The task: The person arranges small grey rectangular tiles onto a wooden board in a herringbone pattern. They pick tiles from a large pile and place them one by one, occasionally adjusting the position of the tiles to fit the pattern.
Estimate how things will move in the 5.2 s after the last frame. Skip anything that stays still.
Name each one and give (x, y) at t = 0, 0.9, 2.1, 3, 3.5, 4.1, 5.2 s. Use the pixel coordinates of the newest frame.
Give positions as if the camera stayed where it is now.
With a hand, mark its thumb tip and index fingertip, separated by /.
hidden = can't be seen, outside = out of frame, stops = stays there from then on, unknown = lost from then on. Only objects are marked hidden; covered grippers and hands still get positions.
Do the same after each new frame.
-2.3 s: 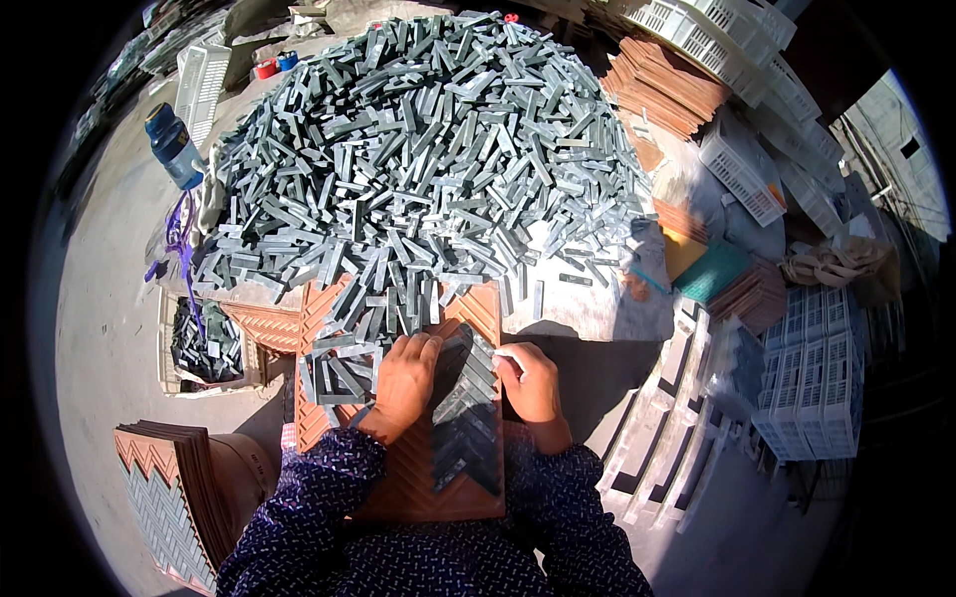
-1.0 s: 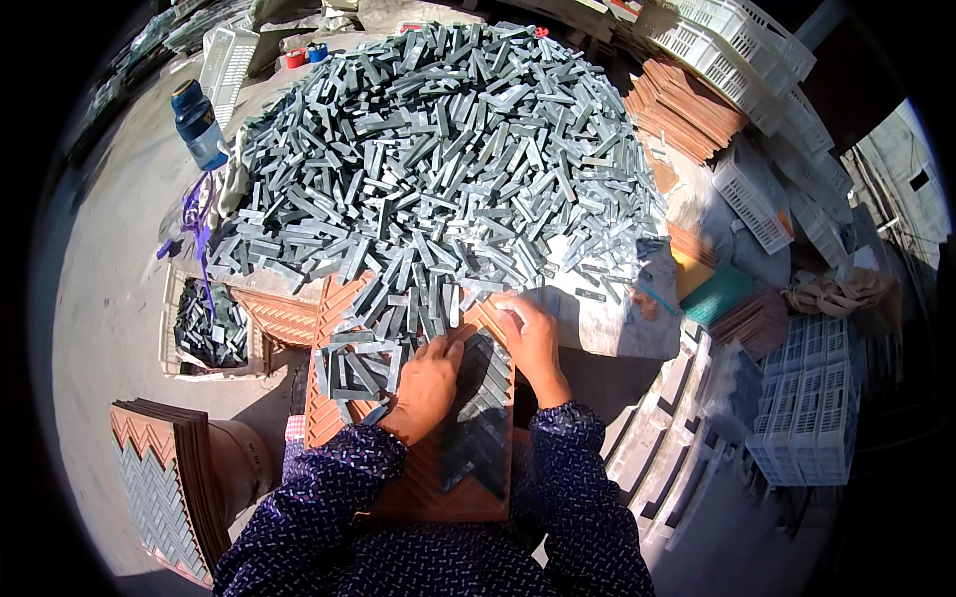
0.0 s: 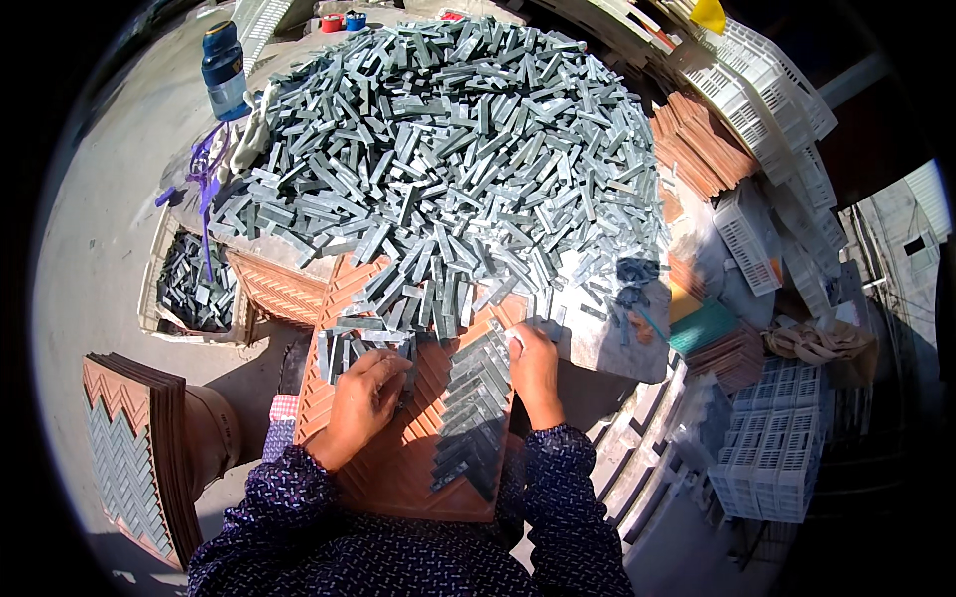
left hand: (398, 380)/(406, 366) (384, 390)/(387, 382) (400, 413)/(404, 403) (433, 322)/(444, 300) (357, 410)/(362, 394) (381, 427)/(386, 415) (393, 446)/(398, 434)
right hand: (512, 340)/(512, 331) (508, 312)/(508, 302) (498, 298)/(514, 291) (497, 311)/(492, 298) (484, 319)/(492, 309) (473, 331)/(486, 318) (439, 380)/(467, 335)

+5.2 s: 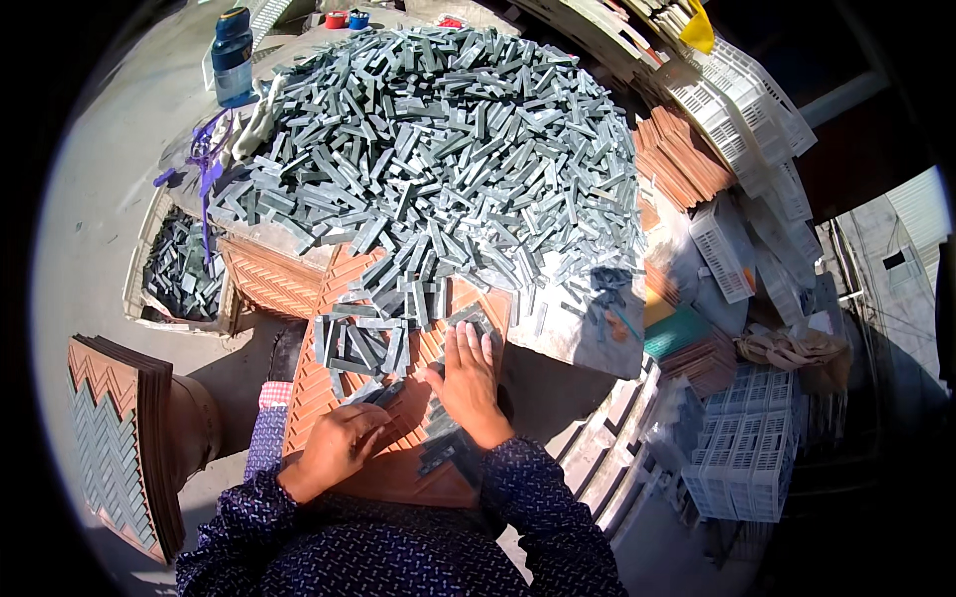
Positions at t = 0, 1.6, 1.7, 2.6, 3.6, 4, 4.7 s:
grey rectangular tile: (382, 397) (353, 397) (352, 397) (365, 446) (373, 450) stops
grey rectangular tile: hidden (385, 392) (385, 392) (399, 456) (404, 464) stops
left hand: (380, 431)/(385, 418) (330, 429)/(335, 418) (331, 429)/(336, 418) (350, 463)/(348, 446) (360, 474)/(359, 453) (368, 453)/(362, 436) (348, 425)/(347, 406)
right hand: (423, 369)/(450, 326) (414, 429)/(427, 386) (412, 427)/(421, 388) (404, 473)/(410, 452) (418, 451)/(412, 429) (402, 394)/(414, 374) (404, 415)/(412, 391)

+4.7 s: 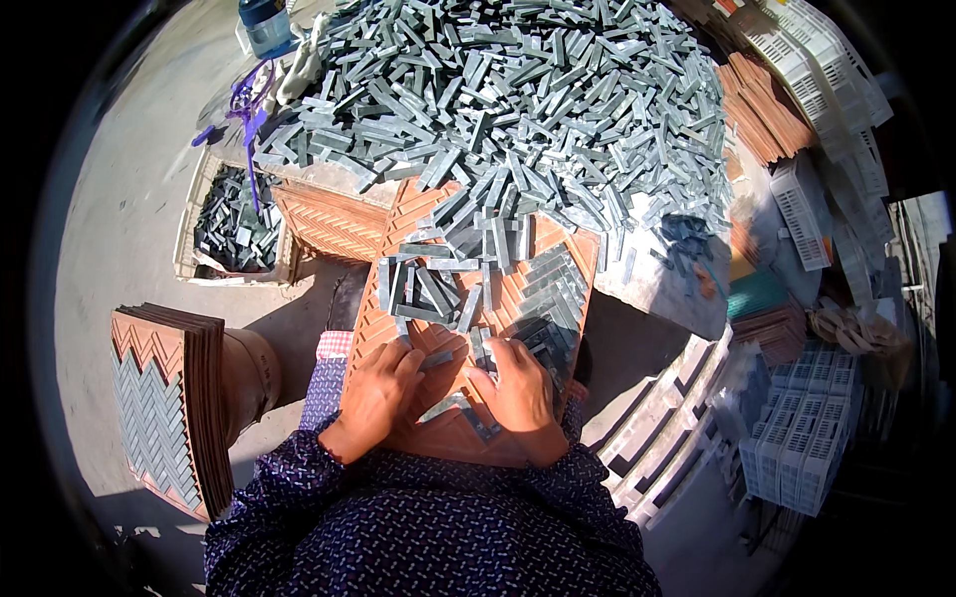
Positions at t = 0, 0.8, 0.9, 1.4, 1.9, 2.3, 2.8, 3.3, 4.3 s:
grey rectangular tile: (435, 360) (444, 392) (445, 391) (443, 396) hidden hidden hidden hidden hidden
grey rectangular tile: (478, 348) (474, 398) (475, 399) (468, 405) (479, 412) (479, 412) (479, 412) (479, 412) hidden
grey rectangular tile: (488, 346) (488, 346) (488, 346) (488, 346) (488, 346) (488, 346) (488, 346) (488, 346) (482, 366)
left hand: (417, 377)/(417, 357) (427, 410)/(432, 388) (429, 409)/(439, 384) (424, 406)/(436, 385) (424, 405)/(441, 384) (428, 405)/(440, 383) (430, 397)/(439, 381) (433, 396)/(442, 384) (434, 396)/(446, 379)
right hand: (479, 367)/(491, 342) (474, 409)/(481, 386) (475, 408)/(481, 384) (460, 385)/(452, 373) (516, 366)/(509, 351) (514, 362)/(513, 353) (522, 353)/(533, 349) (510, 368)/(514, 363) (488, 371)/(482, 343)

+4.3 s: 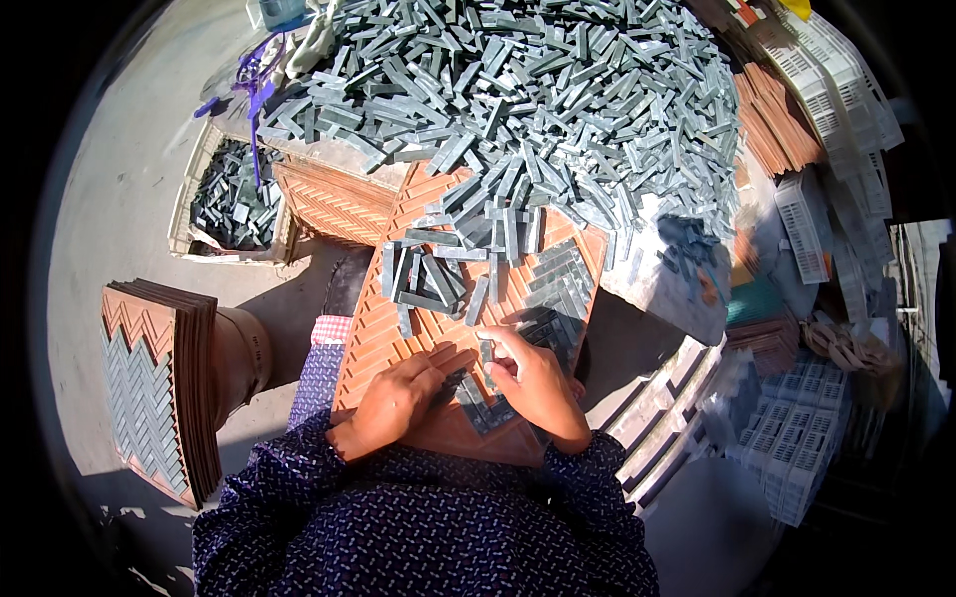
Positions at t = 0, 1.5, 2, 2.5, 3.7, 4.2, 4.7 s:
grey rectangular tile: (487, 360) (480, 380) hidden hidden hidden hidden hidden
grey rectangular tile: (476, 300) (476, 300) (485, 337) (483, 356) hidden hidden hidden
left hand: (433, 387)/(446, 370) (410, 376)/(420, 356) (417, 342)/(422, 323) (421, 371)/(423, 359) (424, 385)/(431, 374) (431, 384)/(438, 370) (431, 372)/(435, 362)
right hand: (490, 364)/(486, 335) (473, 370)/(479, 364) (493, 354)/(500, 334) (488, 356)/(480, 331) (475, 365)/(471, 346) (499, 359)/(496, 343) (460, 326)/(467, 301)

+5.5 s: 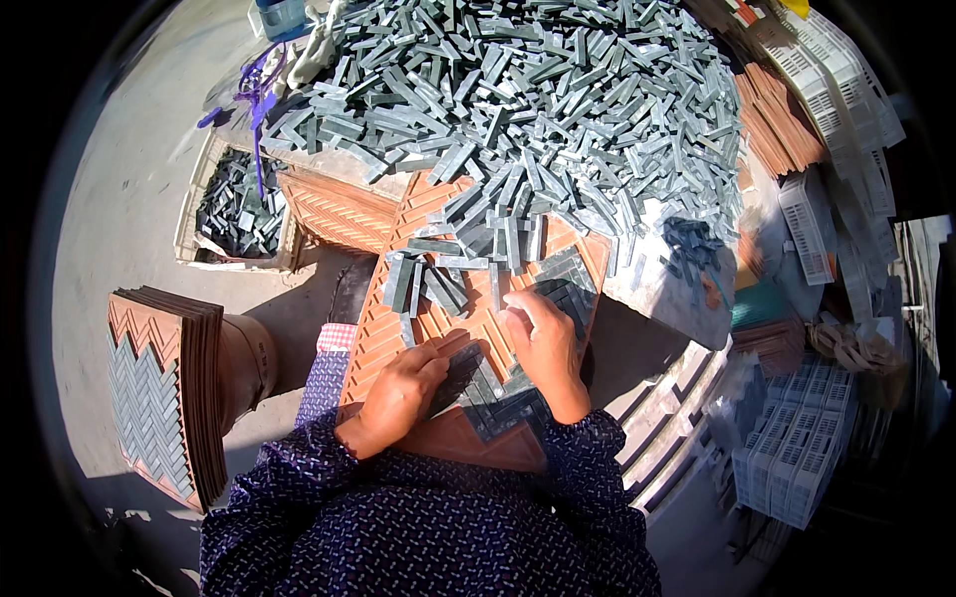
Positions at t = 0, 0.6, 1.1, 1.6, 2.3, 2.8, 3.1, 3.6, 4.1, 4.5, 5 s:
grey rectangular tile: (496, 285) (491, 326) (490, 351) hidden hidden hidden hidden hidden hidden hidden hidden
grey rectangular tile: hidden hidden hidden hidden (489, 320) (496, 320) (495, 337) (496, 340) hidden hidden hidden
left hand: (439, 377)/(446, 364) (438, 375)/(446, 363) (438, 375)/(446, 362) (423, 355)/(433, 338) (428, 300)/(435, 279) (432, 347)/(431, 328) (436, 360)/(438, 339) (442, 360)/(449, 337) (443, 358)/(455, 335) (443, 357)/(459, 336) (433, 350)/(448, 329)
right hand: (504, 313)/(510, 296) (497, 341)/(493, 306) (497, 350)/(486, 327) (502, 331)/(498, 314) (502, 335)/(508, 312) (496, 331)/(495, 302) (502, 337)/(490, 317) (492, 339)/(490, 316) (541, 354)/(542, 335) (505, 343)/(504, 327) (482, 297)/(487, 278)

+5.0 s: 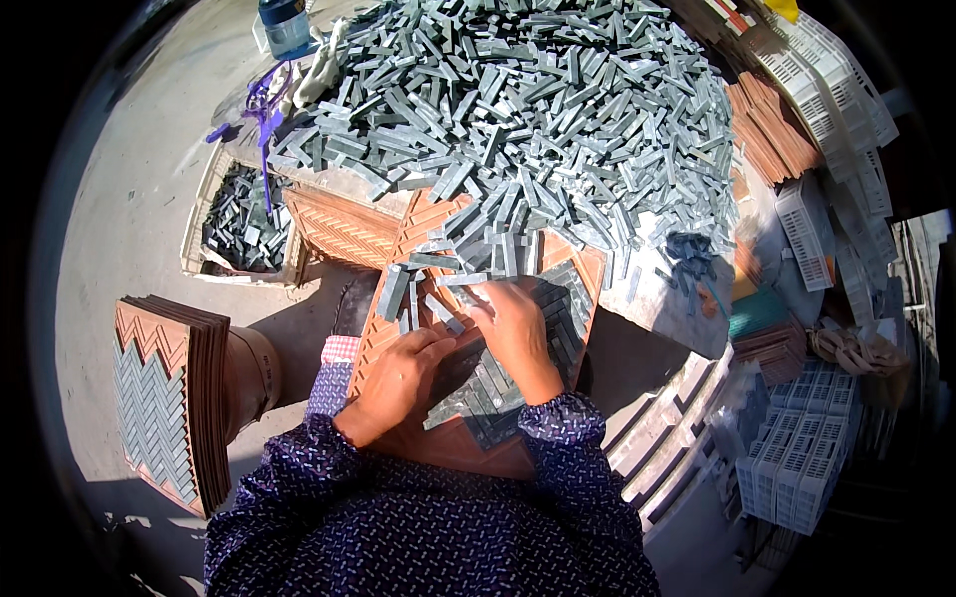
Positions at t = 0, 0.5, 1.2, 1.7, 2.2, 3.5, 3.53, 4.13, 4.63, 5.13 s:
grey rectangular tile: (444, 313) (447, 322) (466, 332) (469, 335) hidden hidden hidden hidden hidden hidden
grey rectangular tile: (466, 298) (498, 334) (499, 330) (500, 334) hidden hidden hidden hidden hidden hidden
grey rectangular tile: (462, 279) (462, 279) (462, 279) (462, 279) (462, 279) (501, 313) (502, 314) (506, 314) hidden hidden
left hand: (432, 362)/(446, 343) (427, 317)/(436, 300) (448, 350)/(446, 333) (445, 354)/(449, 337) (443, 357)/(456, 333) (460, 367)/(472, 346) (461, 368)/(474, 346) (460, 348)/(471, 331) (461, 324)/(476, 303) (440, 327)/(450, 308)
right hand: (477, 311)/(481, 293) (506, 338)/(511, 322) (499, 330)/(497, 314) (504, 341)/(500, 318) (475, 328)/(475, 322) (508, 324)/(509, 311) (508, 326)/(508, 312) (499, 319)/(505, 312) (508, 314)/(499, 301) (513, 333)/(510, 324)

